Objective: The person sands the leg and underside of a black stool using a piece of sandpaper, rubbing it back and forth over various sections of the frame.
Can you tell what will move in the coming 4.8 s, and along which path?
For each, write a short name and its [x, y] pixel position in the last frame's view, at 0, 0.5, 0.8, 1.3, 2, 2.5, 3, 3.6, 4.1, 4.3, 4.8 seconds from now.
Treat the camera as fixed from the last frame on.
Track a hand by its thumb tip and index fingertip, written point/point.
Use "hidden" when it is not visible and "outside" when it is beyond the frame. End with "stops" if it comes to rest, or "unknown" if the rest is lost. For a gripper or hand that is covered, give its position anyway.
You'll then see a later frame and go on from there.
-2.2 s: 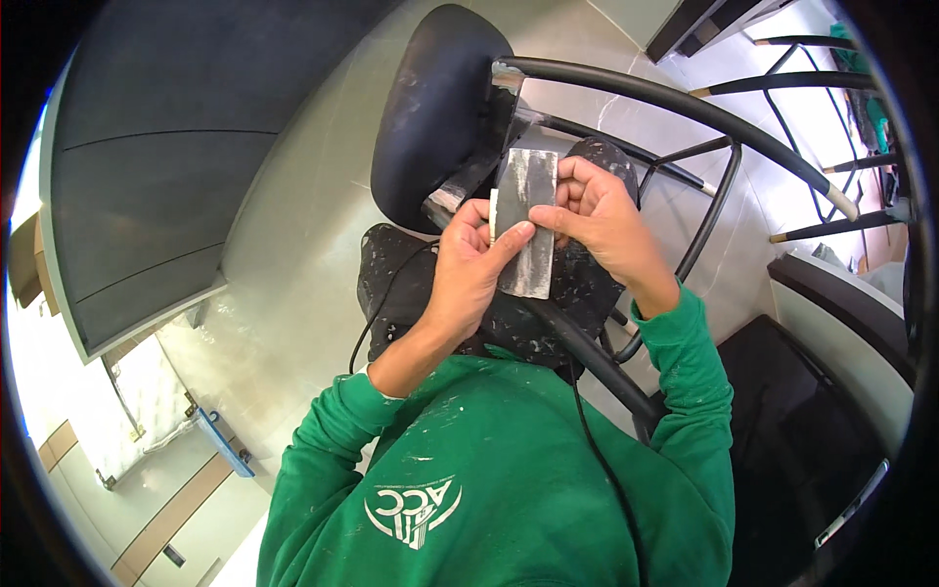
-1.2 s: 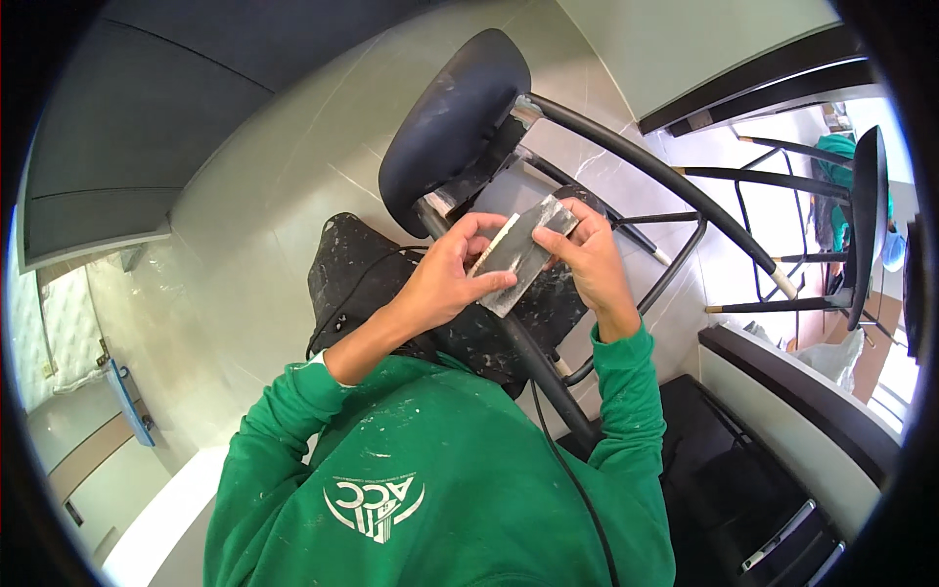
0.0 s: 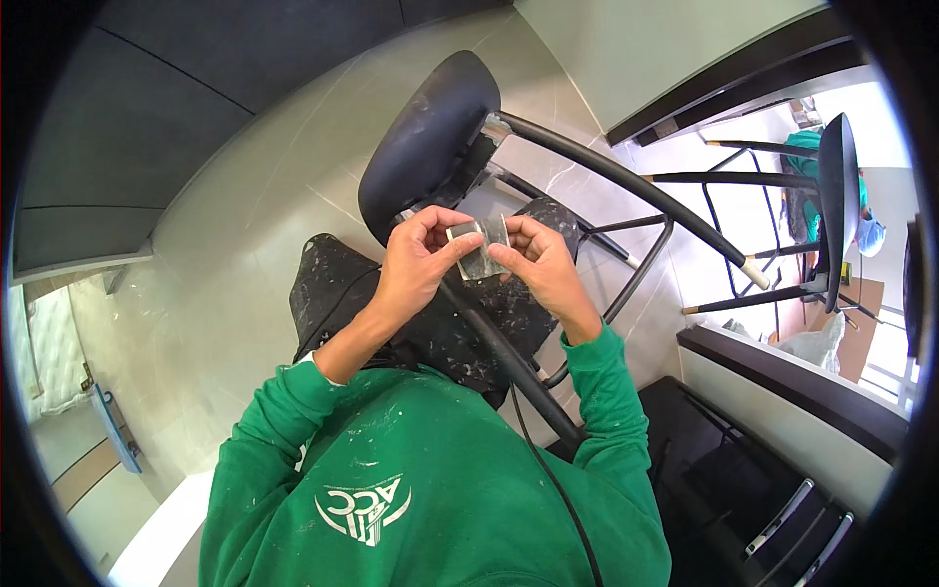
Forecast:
gray sandpaper piece: [480, 247] [484, 255] [488, 267] [473, 262] [449, 206] [438, 214] [435, 216] [442, 223] [434, 207] [439, 208] [444, 223]
left hand: [478, 240]/[472, 228] [481, 248]/[473, 238] [479, 247]/[468, 248] [462, 233]/[451, 249] [447, 114]/[417, 112] [444, 116]/[423, 122] stops
right hand: [490, 249]/[487, 232] [496, 251]/[488, 236] [489, 253]/[481, 240] [471, 249]/[467, 231] [436, 217]/[445, 212] [425, 222]/[435, 220] [427, 227]/[432, 220] [429, 227]/[432, 220] [425, 222]/[436, 216] [428, 222]/[438, 217] [430, 231]/[438, 225]

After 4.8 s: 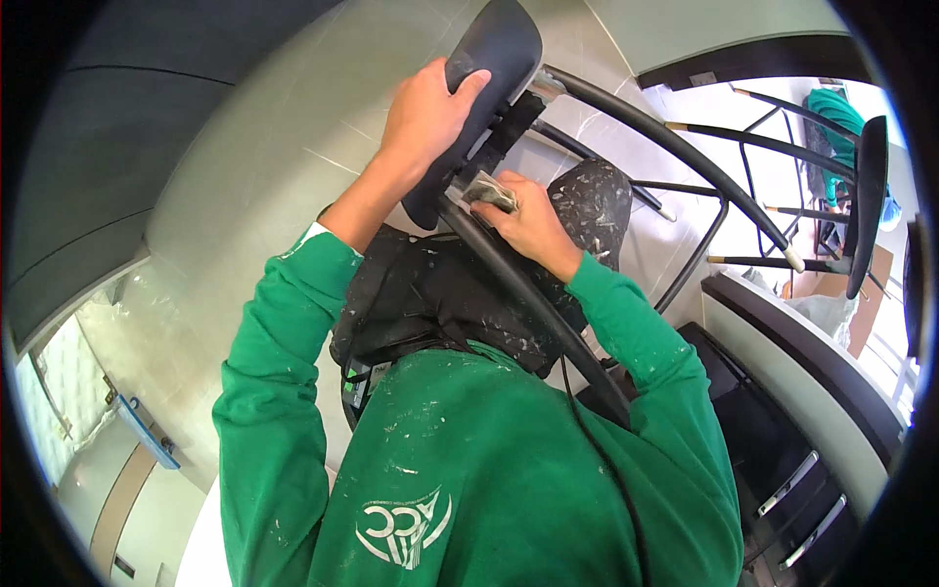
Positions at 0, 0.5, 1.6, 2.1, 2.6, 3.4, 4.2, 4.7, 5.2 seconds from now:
gray sandpaper piece: [489, 192] [474, 171] [488, 194] [459, 177] [468, 174] [493, 199] [575, 235] [571, 218] [486, 194]
right hand: [475, 202]/[482, 194] [468, 191]/[473, 184] [468, 203]/[479, 198] [454, 195]/[465, 188] [459, 193]/[470, 186] [466, 205]/[476, 199] [570, 248]/[571, 203] [554, 233]/[555, 221] [469, 203]/[476, 201]

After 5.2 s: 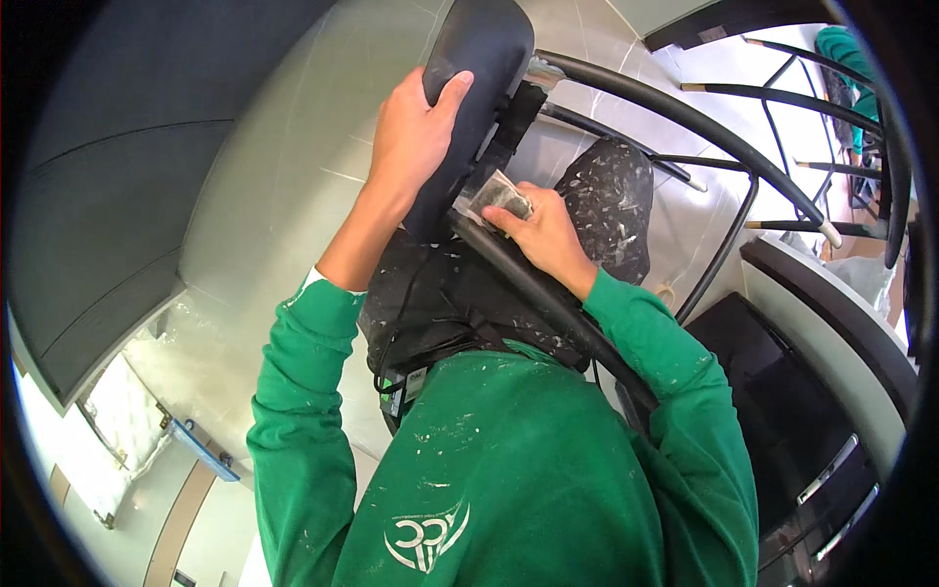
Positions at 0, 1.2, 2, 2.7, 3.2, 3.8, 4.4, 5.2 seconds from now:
gray sandpaper piece: [500, 198] [499, 206] [470, 189] [490, 191] [483, 173] [477, 177] [557, 192] [506, 210]
right hand: [483, 210]/[491, 205] [483, 219]/[489, 210] [473, 213]/[471, 199] [485, 205]/[489, 197] [479, 200]/[484, 193] [472, 203]/[473, 192] [537, 211]/[545, 209] [491, 222]/[491, 214]

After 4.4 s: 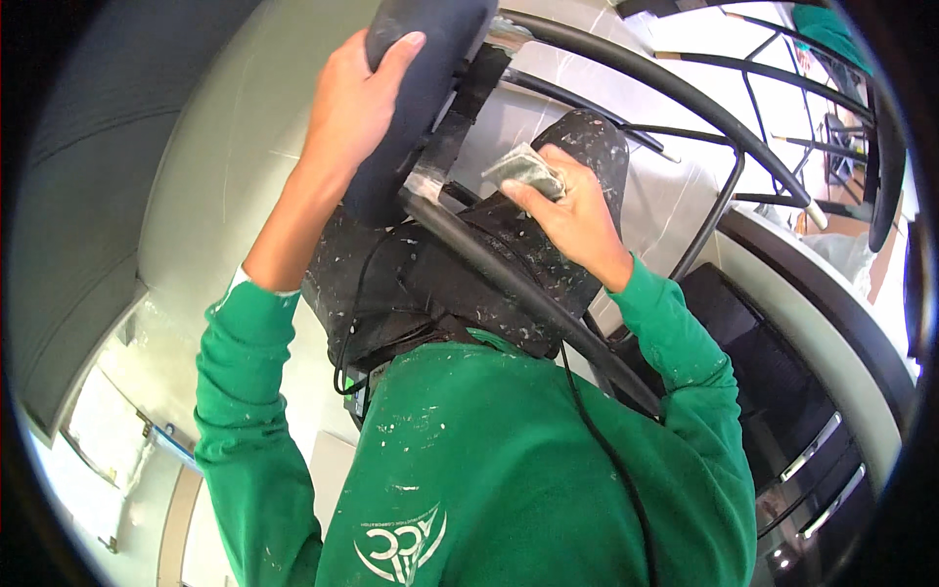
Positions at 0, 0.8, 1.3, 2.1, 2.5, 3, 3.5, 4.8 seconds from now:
gray sandpaper piece: [524, 172] [466, 192] [465, 208] [472, 229] [453, 222] [464, 232] [430, 207] [432, 173]
black bar stool: [459, 114] [467, 108] [460, 110] [459, 105] [454, 107] [459, 108] [455, 106] [459, 88]
right hand: [501, 195]/[510, 191] [449, 208]/[449, 198] [462, 230]/[443, 195] [490, 241]/[451, 208] [483, 232]/[442, 199] [485, 237]/[449, 203] [461, 217]/[424, 188] [453, 156]/[417, 164]

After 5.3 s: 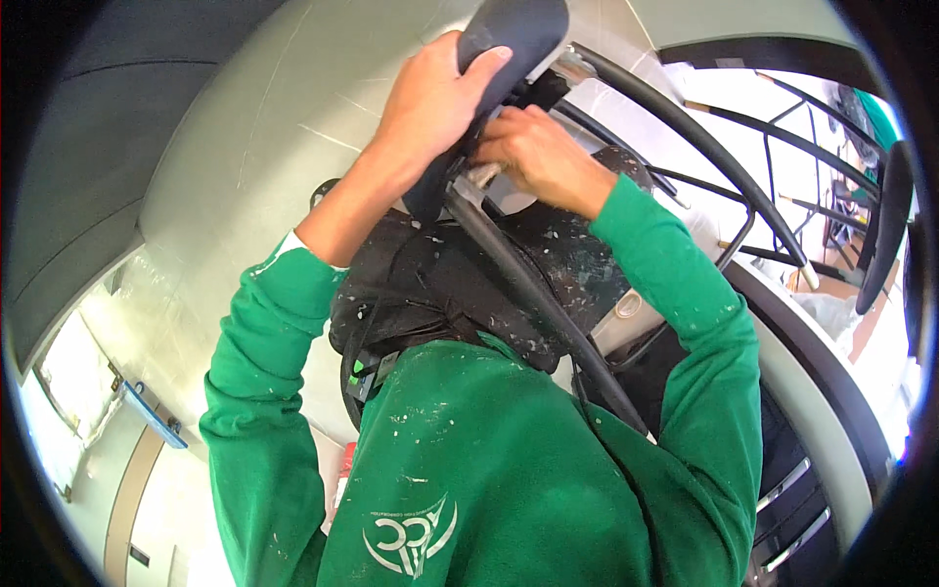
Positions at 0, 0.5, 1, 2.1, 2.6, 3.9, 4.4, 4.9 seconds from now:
gray sandpaper piece: [483, 173] [504, 175] [483, 186] [549, 191] [661, 281] [692, 400] [692, 338] [699, 309]
black bar stool: [528, 97] [526, 124] [523, 122] [529, 134] [558, 135] [573, 114] [587, 74] [578, 66]
left hand: [504, 53]/[475, 52] [502, 48]/[476, 56] [498, 44]/[468, 54] [491, 46]/[465, 50] [526, 189]/[540, 124] [464, 85]/[449, 87] [489, 55]/[458, 30] [613, 166]/[588, 140]
right hand: [507, 162]/[481, 158] [503, 193]/[500, 183] [477, 196]/[473, 189] [539, 193]/[537, 186] [649, 280]/[654, 265] [697, 401]/[715, 391] [702, 337]/[715, 316] [700, 317]/[715, 294]

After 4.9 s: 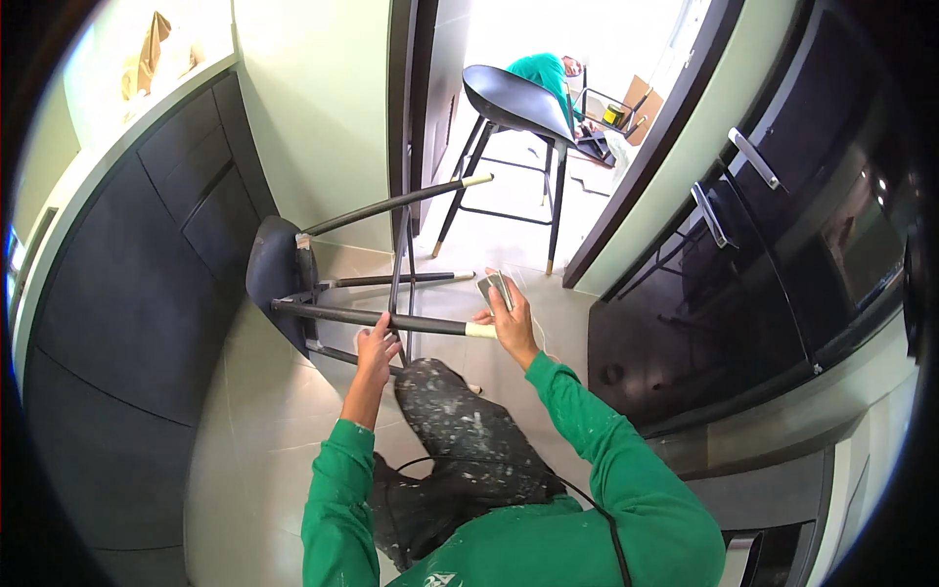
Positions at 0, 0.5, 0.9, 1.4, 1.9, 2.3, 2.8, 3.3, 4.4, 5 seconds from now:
gray sandpaper piece: [496, 291] [474, 298] [473, 289] [435, 352] [401, 419] [352, 515] [401, 565] [488, 353] [395, 342] [410, 343]
black bar stool: [311, 286] [321, 288] [290, 302] [290, 305] [307, 299] [339, 309] [370, 342] [374, 341] [358, 319] [367, 314]
left hand: [389, 315]/[382, 326] [370, 333]/[369, 336] [304, 383]/[299, 377] [255, 405]/[257, 385] [226, 403]/[222, 378] [206, 380]/[211, 350] [218, 386]/[226, 373] [283, 378]/[278, 337] [407, 344]/[397, 334] [412, 349]/[407, 333]
right hand: [497, 290]/[492, 275] [466, 295]/[462, 290] [463, 288]/[463, 278] [425, 342]/[426, 354] [398, 406]/[392, 421] [346, 503]/[337, 505] [391, 559]/[380, 572] [477, 361]/[476, 349] [418, 273]/[422, 272] [420, 273]/[425, 272]

